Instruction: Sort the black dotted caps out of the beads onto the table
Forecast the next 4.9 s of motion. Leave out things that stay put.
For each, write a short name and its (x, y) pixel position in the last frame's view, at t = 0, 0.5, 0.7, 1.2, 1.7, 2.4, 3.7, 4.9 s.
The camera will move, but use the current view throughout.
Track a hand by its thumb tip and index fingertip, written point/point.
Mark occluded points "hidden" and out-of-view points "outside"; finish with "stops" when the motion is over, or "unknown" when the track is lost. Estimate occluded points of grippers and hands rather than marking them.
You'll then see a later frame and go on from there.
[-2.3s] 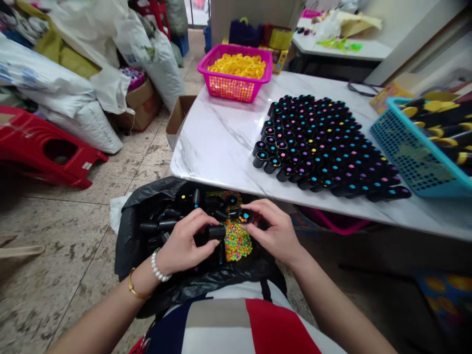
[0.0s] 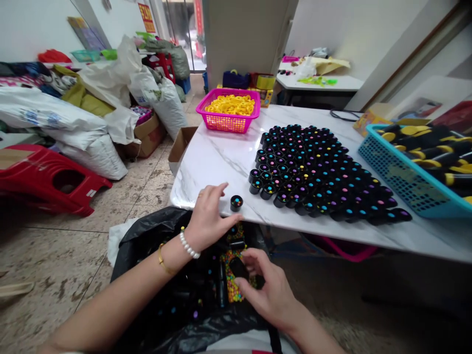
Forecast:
black cap with blue dot: (236, 203) (234, 205) (232, 190) (234, 190) (234, 191) (229, 167) stops
black cap with purple dot: hidden hidden hidden (236, 293) (236, 279) hidden (237, 252) (230, 182)
left hand: (241, 217)/(232, 190) (236, 211)/(241, 198) (235, 195)/(234, 179) (231, 197)/(239, 186) (233, 198)/(240, 186) (234, 176)/(231, 167) (231, 174)/(228, 167) (221, 186)/(229, 159)
right hand: (243, 277)/(241, 259) (243, 282)/(226, 277) (237, 284)/(224, 272) (238, 278)/(228, 277) (242, 272)/(235, 270) (232, 256)/(235, 254) (250, 255)/(236, 245) (239, 219)/(230, 215)

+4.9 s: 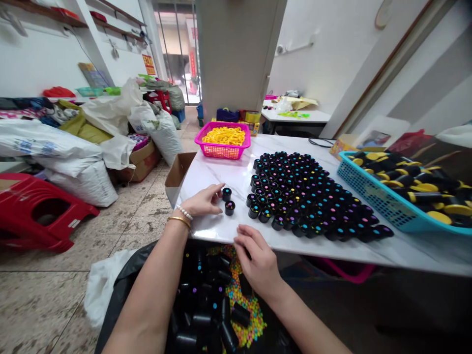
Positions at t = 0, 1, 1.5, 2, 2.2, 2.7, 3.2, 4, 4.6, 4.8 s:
black cap with blue dot: (226, 194) (246, 187) (248, 185) hidden hidden hidden hidden hidden hidden hidden
black cap with purple dot: (230, 207) (248, 196) hidden hidden hidden hidden hidden hidden hidden hidden
black cap with blue dot: hidden hidden hidden hidden hidden hidden hidden (218, 260) (209, 274) (213, 300)
black cap with blue dot: hidden hidden hidden hidden hidden hidden (243, 281) (228, 279) (224, 286) (234, 287)
left hand: (222, 212)/(228, 185) (246, 199)/(247, 192) (244, 194)/(246, 185) (233, 224)/(236, 214) (233, 284)/(238, 277) (221, 290)/(226, 286) (227, 296)/(237, 261) (223, 301)/(223, 285) (210, 287)/(211, 269) (211, 305)/(218, 286)
right hand: (242, 245)/(234, 241) (283, 283)/(275, 276) (268, 294)/(259, 286) (256, 294)/(250, 282) (247, 291)/(241, 281) (241, 292)/(233, 286) (245, 288)/(245, 270) (236, 279)/(224, 269) (231, 292)/(222, 282) (239, 295)/(237, 271)

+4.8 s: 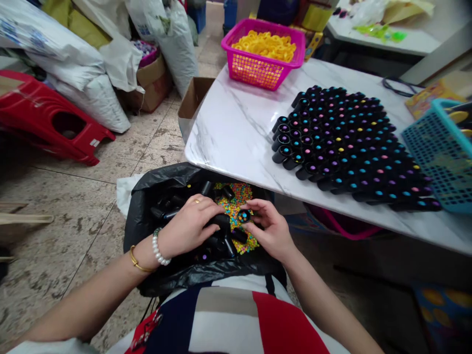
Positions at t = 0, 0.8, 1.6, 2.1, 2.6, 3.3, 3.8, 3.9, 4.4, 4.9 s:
black cap with blue dot: (221, 221) (221, 210) (222, 210) (221, 211) (228, 217) (242, 152) stops
black cap with purple dot: hidden hidden (245, 231) (248, 227) (243, 217) (255, 156) stops
black cap with blue dot: (244, 215) (241, 210) (236, 209) (236, 209) hidden hidden hidden hidden hidden hidden
left hand: (219, 224)/(227, 212) (224, 216)/(227, 203) (225, 216)/(229, 205) (225, 217)/(229, 205) (230, 223)/(238, 210) (233, 174)/(231, 158) (231, 198)/(231, 197) (231, 198)/(229, 199) (226, 198)/(227, 198) (218, 206)/(224, 195)
right hand: (246, 223)/(248, 204) (244, 229)/(241, 227) (248, 234)/(244, 230) (254, 233)/(244, 223) (251, 222)/(244, 210) (266, 195)/(267, 180) (240, 218)/(238, 210) (248, 221)/(242, 214) (246, 222)/(241, 208) (235, 208)/(232, 198)

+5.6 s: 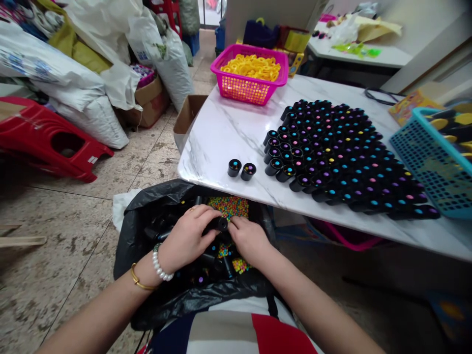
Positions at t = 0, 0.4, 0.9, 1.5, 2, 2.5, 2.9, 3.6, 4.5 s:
black cap with blue dot: (235, 223) (239, 228) (255, 179) stops
black cap with blue dot: (219, 224) (217, 225) (224, 229) (238, 226) (238, 225) (238, 224) (238, 223) (233, 227) (265, 190)
left hand: (215, 228)/(224, 217) (213, 227)/(223, 215) (221, 233)/(231, 221) (230, 243)/(232, 223) (217, 230)/(217, 214) (216, 230)/(216, 217) (217, 231)/(217, 218) (217, 230)/(218, 218) (237, 186)/(237, 148)
right hand: (234, 231)/(228, 227) (244, 234)/(240, 217) (265, 193)/(270, 177) (239, 233)/(234, 216) (239, 229)/(231, 221) (240, 224)/(238, 220) (240, 229)/(238, 217) (232, 234)/(230, 223) (266, 197)/(278, 182)

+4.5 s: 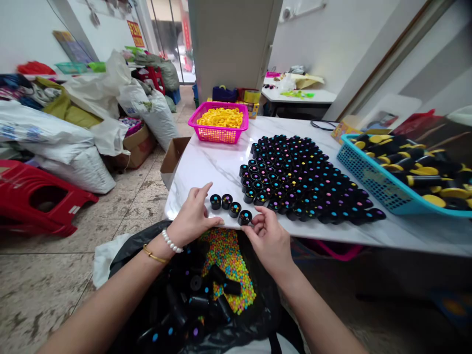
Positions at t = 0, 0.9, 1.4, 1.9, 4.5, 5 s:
black cap with blue dot: (215, 202) (212, 185) (210, 185) (214, 189) hidden hidden
black cap with purple dot: (226, 201) (222, 185) (221, 185) (221, 181) hidden hidden
black cap with blue dot: (235, 208) (231, 182) (231, 181) (231, 180) hidden hidden
black cap with blue dot: (245, 217) (229, 191) (228, 191) (227, 190) hidden hidden
left hand: (220, 218)/(215, 184) (220, 200)/(217, 169) (227, 198)/(200, 165) (220, 196)/(204, 165) (234, 130)/(241, 135) unknown
right hand: (247, 224)/(254, 208) (231, 203)/(233, 193) (218, 209)/(242, 187) (212, 203)/(236, 180) unknown

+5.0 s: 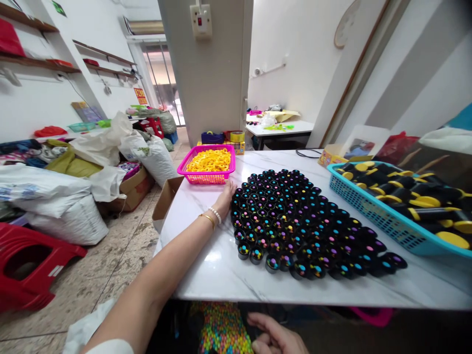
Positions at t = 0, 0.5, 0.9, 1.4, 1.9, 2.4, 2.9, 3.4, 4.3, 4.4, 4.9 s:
black cap with blue dot: hidden hidden hidden hidden hidden hidden hidden hidden (234, 353) (234, 352) outside

